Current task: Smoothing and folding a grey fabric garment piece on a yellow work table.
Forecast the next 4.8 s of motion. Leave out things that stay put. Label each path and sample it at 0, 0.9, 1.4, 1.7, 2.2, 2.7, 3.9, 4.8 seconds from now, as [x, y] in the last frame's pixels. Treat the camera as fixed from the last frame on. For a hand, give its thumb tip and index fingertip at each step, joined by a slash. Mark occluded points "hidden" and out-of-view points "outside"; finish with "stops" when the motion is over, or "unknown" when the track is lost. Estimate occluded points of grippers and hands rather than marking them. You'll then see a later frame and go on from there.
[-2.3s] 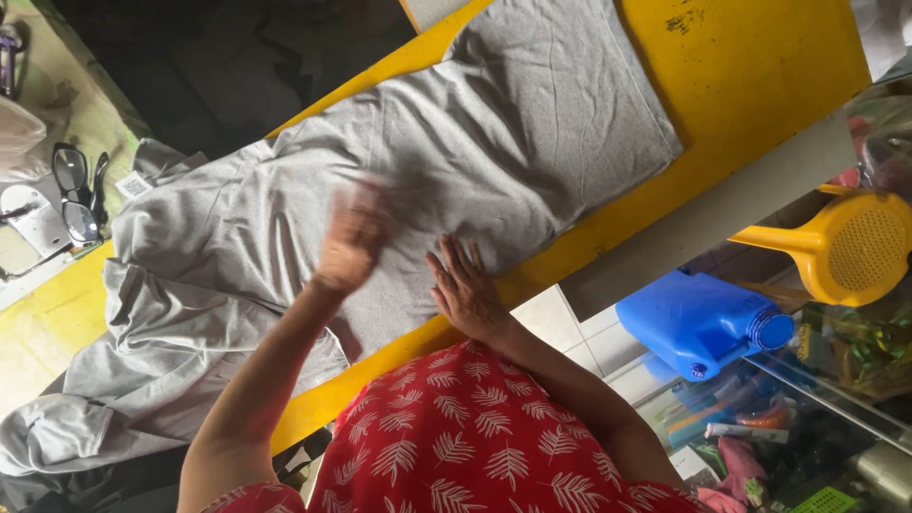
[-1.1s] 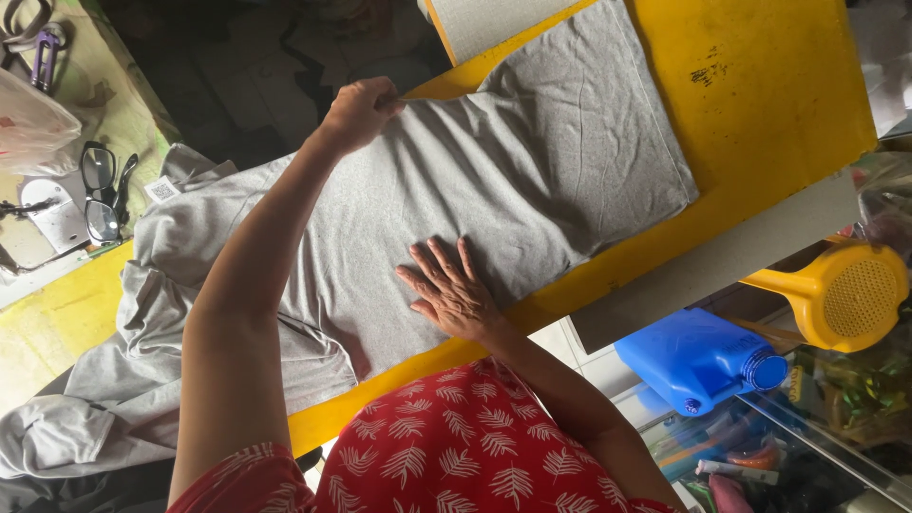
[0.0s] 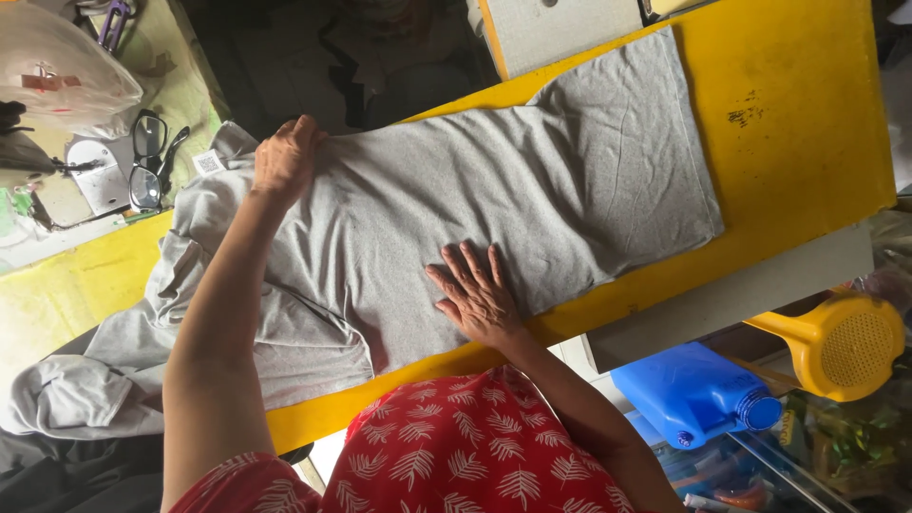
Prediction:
grey fabric garment: [406, 239] [400, 243] [396, 245] [397, 242] [423, 230] [435, 216] [475, 213] [470, 221]
left hand: [327, 131]/[314, 135] [311, 156]/[298, 148] [307, 147]/[286, 147] [367, 139]/[358, 132] [487, 255]/[500, 240] [519, 276]/[532, 255] [602, 329]/[627, 273] [579, 150]/[578, 144]
right hand: [433, 300]/[425, 267] [420, 301]/[406, 271] [363, 351]/[334, 326] [364, 350]/[334, 325] [366, 349]/[339, 324] [516, 308]/[518, 291] [702, 246]/[714, 247] [622, 266]/[660, 250]

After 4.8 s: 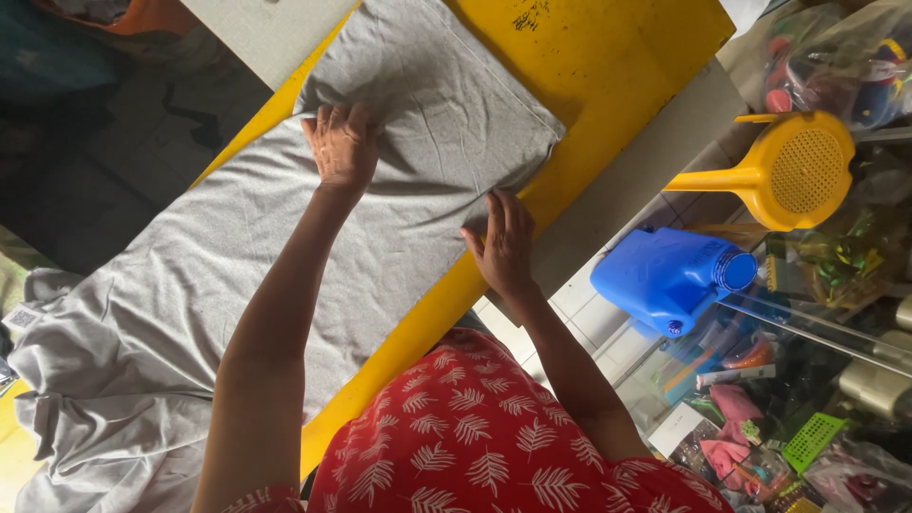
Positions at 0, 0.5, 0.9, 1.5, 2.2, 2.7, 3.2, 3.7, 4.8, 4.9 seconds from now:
grey fabric garment: [285, 256] [292, 238] [296, 234] [291, 234] [298, 229] [298, 221] [298, 223] [295, 233] [284, 250] [283, 249]
left hand: [378, 129]/[367, 126] [358, 101]/[355, 83] [443, 167]/[444, 151] [429, 103]/[413, 93] [414, 86]/[409, 83] [415, 84]/[417, 76] [502, 164]/[509, 123] [512, 180]/[518, 145] [408, 32]/[398, 30] [407, 29]/[397, 29]
right hand: [459, 228]/[486, 197] [458, 233]/[497, 188] [459, 235]/[497, 186] [488, 197]/[515, 167] [493, 199]/[537, 158] [493, 198]/[536, 157] [499, 198]/[537, 154] [515, 168]/[510, 136] [474, 157]/[488, 106] [475, 159]/[488, 107]

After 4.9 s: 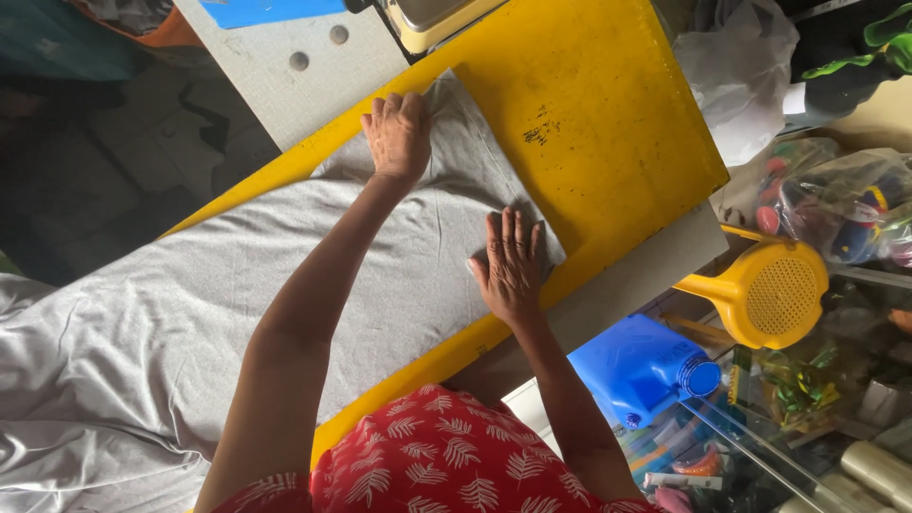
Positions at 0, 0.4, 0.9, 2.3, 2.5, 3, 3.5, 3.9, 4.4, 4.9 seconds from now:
grey fabric garment: [256, 313] [252, 313] [253, 310] [258, 302] [258, 301] [273, 290] [265, 313] [267, 322] [257, 330] [254, 331]
left hand: [429, 119]/[419, 119] [420, 86]/[416, 95] [436, 84]/[433, 95] [452, 52]/[443, 79] [450, 68]/[442, 75] [492, 206]/[502, 175] [473, 208]/[484, 162] [479, 189]/[496, 152] [355, 135]/[337, 143] [348, 137]/[348, 136]
right hand: [468, 259]/[490, 215] [466, 259]/[487, 215] [467, 258]/[489, 215] [469, 255]/[478, 218] [471, 254]/[476, 219] [479, 258]/[498, 217] [480, 265]/[494, 224] [480, 266]/[495, 225] [456, 273]/[467, 235] [401, 307]/[391, 271]

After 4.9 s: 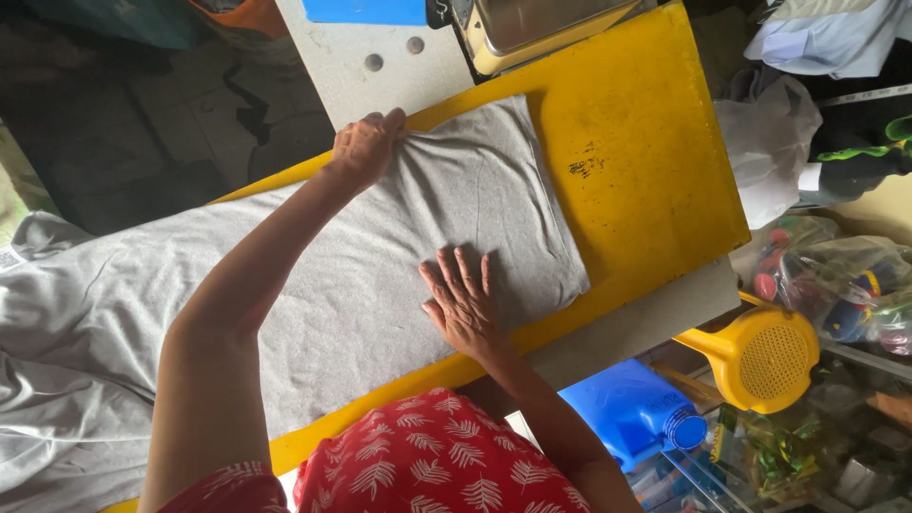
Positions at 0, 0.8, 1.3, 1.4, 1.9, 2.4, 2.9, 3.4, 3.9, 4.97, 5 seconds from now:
grey fabric garment: [278, 302] [279, 308] [280, 305] [280, 306] [282, 306] [286, 300] [288, 298] [292, 295] [286, 309] [268, 320] [267, 321]
left hand: [398, 134]/[398, 133] [383, 160]/[368, 146] [372, 154]/[371, 146] [372, 156]/[372, 143] [450, 244]/[474, 199] [450, 119]/[440, 124] [450, 112]/[455, 105] [507, 208]/[532, 161] [359, 130]/[356, 126] [324, 193]/[317, 175] [327, 186]/[320, 174]
right hand: [423, 303]/[421, 266] [422, 301]/[420, 265] [423, 301]/[419, 265] [424, 301]/[420, 266] [426, 301]/[422, 265] [448, 284]/[453, 251] [453, 273]/[469, 232] [456, 271]/[469, 230] [456, 273]/[469, 235] stops

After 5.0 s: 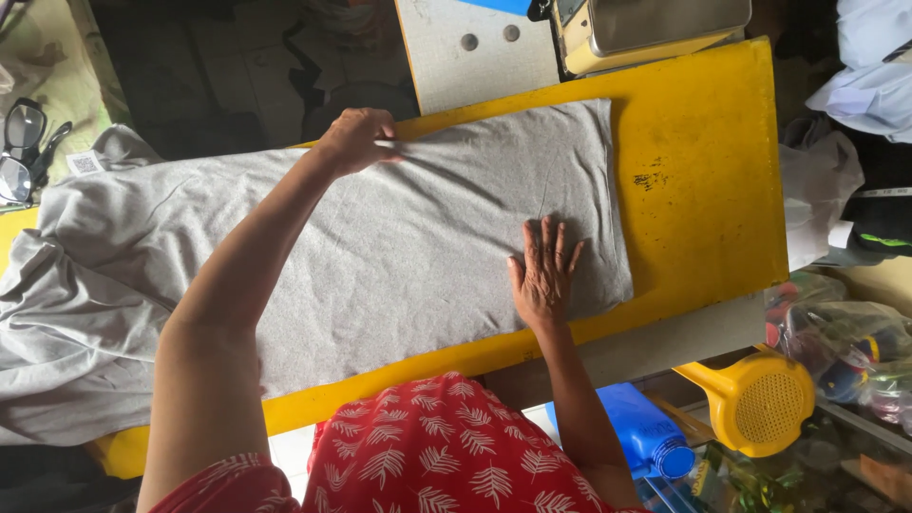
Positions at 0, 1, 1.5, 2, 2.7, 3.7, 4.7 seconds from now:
left hand: [399, 151]/[395, 138] [424, 128]/[413, 127] [428, 128]/[425, 124] [436, 139]/[414, 122] [393, 164]/[377, 154] [354, 149]/[346, 142] [388, 252]/[409, 223]
right hand: [509, 257]/[527, 224] [510, 257]/[528, 224] [511, 258]/[529, 224] [467, 255]/[485, 219] [380, 309]/[388, 270] stops

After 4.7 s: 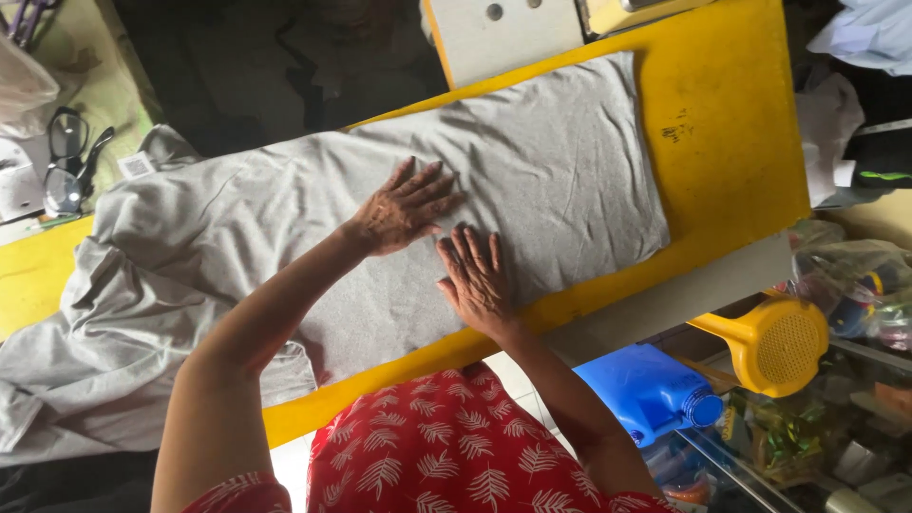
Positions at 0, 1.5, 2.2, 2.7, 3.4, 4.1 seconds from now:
left hand: [437, 219]/[457, 187] [531, 154]/[520, 100] [537, 311]/[556, 267] [537, 322]/[556, 277] [394, 330]/[349, 298] [305, 266]/[244, 241]
right hand: [437, 278]/[440, 241] [561, 104]/[571, 62] [622, 218]/[638, 187] [581, 238]/[593, 207] [562, 231]/[578, 198] [450, 222]/[448, 187]

